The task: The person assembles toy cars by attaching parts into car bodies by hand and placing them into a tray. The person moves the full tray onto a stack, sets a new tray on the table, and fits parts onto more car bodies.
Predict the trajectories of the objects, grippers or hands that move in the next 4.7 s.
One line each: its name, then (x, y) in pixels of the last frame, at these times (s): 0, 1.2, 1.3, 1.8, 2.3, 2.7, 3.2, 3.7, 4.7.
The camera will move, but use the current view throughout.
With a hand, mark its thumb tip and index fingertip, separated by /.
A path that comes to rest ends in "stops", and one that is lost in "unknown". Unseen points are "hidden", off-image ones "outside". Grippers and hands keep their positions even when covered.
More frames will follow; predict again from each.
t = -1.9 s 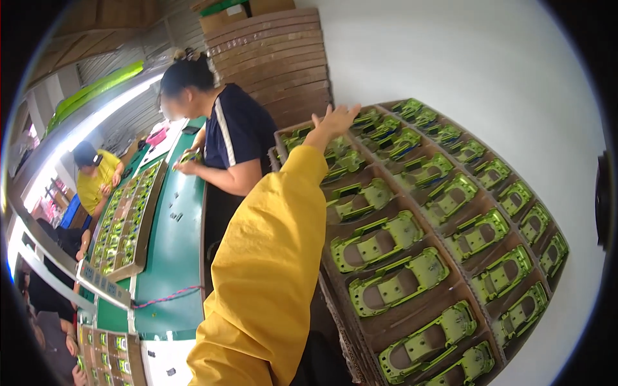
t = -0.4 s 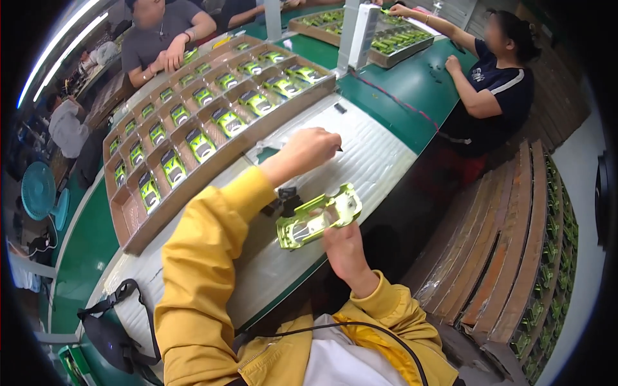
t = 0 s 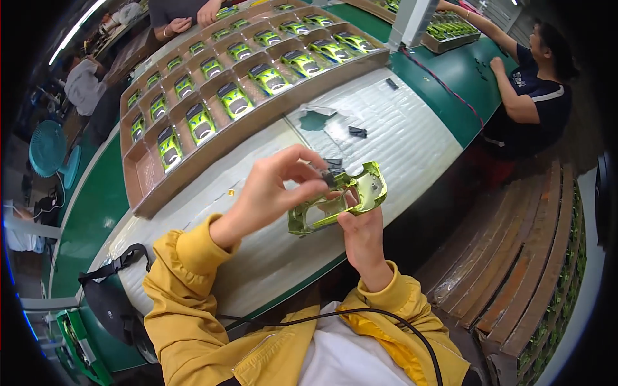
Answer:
green toy car body: (338, 201) (317, 204) (318, 204) (266, 204) (279, 207) (269, 207) (277, 221) (271, 218) (287, 194)
small black plastic part: (328, 179) (315, 198) (317, 196) hidden hidden hidden hidden hidden hidden
left hand: (323, 187)/(321, 179) (313, 203)/(313, 192) (314, 202)/(316, 191) (296, 214)/(287, 196) (298, 210)/(286, 196) (300, 222)/(290, 197) (304, 232)/(294, 212) (301, 230)/(297, 214) (285, 204)/(290, 171)
right hand: (336, 213)/(347, 179) (294, 233)/(330, 200) (293, 235)/(329, 197) (322, 208)/(312, 201) (339, 206)/(325, 201) (302, 226)/(314, 208) (301, 225)/(316, 228) (298, 237)/(312, 226) (312, 251)/(346, 185)

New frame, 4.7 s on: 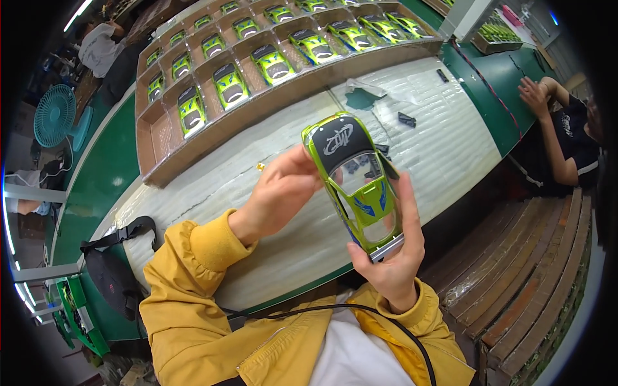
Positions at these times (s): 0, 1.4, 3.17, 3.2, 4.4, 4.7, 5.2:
green toy car body: (355, 185) (342, 193) (168, 128) stops
green toy car body: (191, 109) (191, 109) (258, 96) (294, 118) (437, 190) (441, 182) (431, 192)
small black plastic part: hidden hidden hidden hidden (469, 88) (457, 97) (436, 197)
left hand: (331, 189)/(339, 151) (320, 225)/(327, 199) (275, 118)/(210, 49) (307, 139)/(245, 55) (470, 84)/(468, 85) (455, 92)/(453, 92) (422, 188)/(431, 185)
right hand: (350, 244)/(400, 177) (346, 250)/(400, 174) (364, 226)/(339, 179) (373, 227)/(346, 176) (470, 199)/(451, 163) (467, 191)/(461, 158) (423, 229)/(466, 183)

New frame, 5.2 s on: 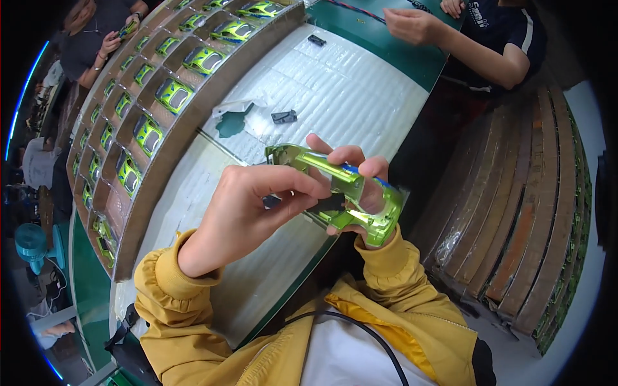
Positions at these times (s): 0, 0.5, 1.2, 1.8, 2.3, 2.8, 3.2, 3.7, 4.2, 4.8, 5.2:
green toy car body: (338, 188) (334, 196) (335, 167) (305, 168) (334, 167) (351, 209) (345, 211) (344, 196) (327, 183) (323, 190) (320, 191)
small black plastic part: (330, 203) (333, 216) (262, 180) (275, 163) (316, 164) (328, 227) (334, 233) (329, 225) (319, 168) (311, 173) (307, 172)
left hand: (309, 201)/(317, 193) (312, 228)/(325, 216) (257, 185)/(253, 171) (265, 152)/(272, 151) (304, 161)/(316, 161) (311, 230)/(314, 218) (319, 229)/(325, 221) (310, 219)/(318, 205) (300, 183)/(306, 171) (303, 180)/(300, 167) (302, 177)/(304, 157)
right hand: (330, 243)/(359, 172) (332, 250)/(352, 169) (360, 209)/(365, 129) (322, 181)/(296, 180) (332, 178)/(340, 128) (340, 255)/(366, 182) (341, 246)/(359, 188) (321, 247)/(330, 156) (301, 224)/(315, 164) (280, 231)/(308, 168) (287, 234)/(312, 167)

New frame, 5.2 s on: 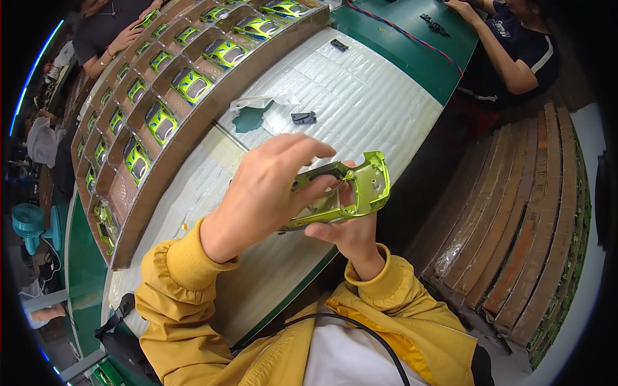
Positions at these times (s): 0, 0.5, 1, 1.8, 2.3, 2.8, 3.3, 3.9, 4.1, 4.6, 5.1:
green toy car body: (338, 193) (342, 196) (272, 204) (259, 200) (280, 203) (255, 178) (256, 183) (246, 216) (251, 222) (252, 226) (351, 190)
left hand: (321, 178)/(325, 159) (329, 182)/(343, 157) (307, 182)/(315, 148) (296, 190)/(302, 166) (294, 182)/(287, 168) (261, 149)/(255, 135) (271, 161)/(264, 141) (274, 190)/(264, 171) (281, 197)/(271, 181) (287, 211)/(283, 194) (298, 160)/(304, 128)
right hand: (302, 233)/(330, 169) (299, 229)/(343, 169) (287, 235)/(308, 165) (304, 198)/(311, 169) (310, 194)/(319, 179) (437, 99)/(435, 101) (288, 184)/(292, 146) (274, 190)/(288, 179) (279, 193)/(301, 192) (287, 223)/(304, 194) (346, 227)/(343, 166)

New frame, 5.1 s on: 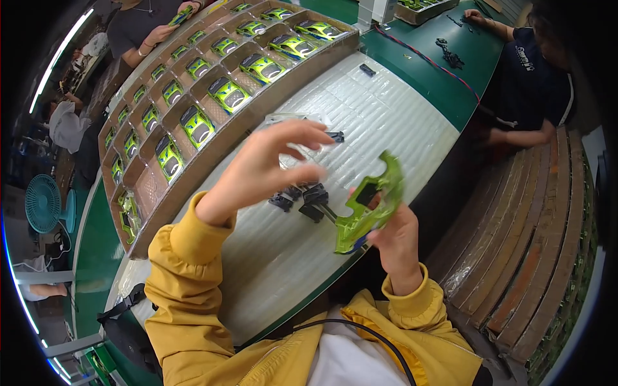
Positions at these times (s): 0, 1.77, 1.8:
green toy car body: (370, 205) (348, 211) (346, 212)
left hand: (325, 175)/(333, 146) (326, 226)/(334, 215) (325, 228)/(334, 217)
right hand: (363, 237)/(364, 183) (327, 230)/(351, 196) (327, 232)/(349, 197)

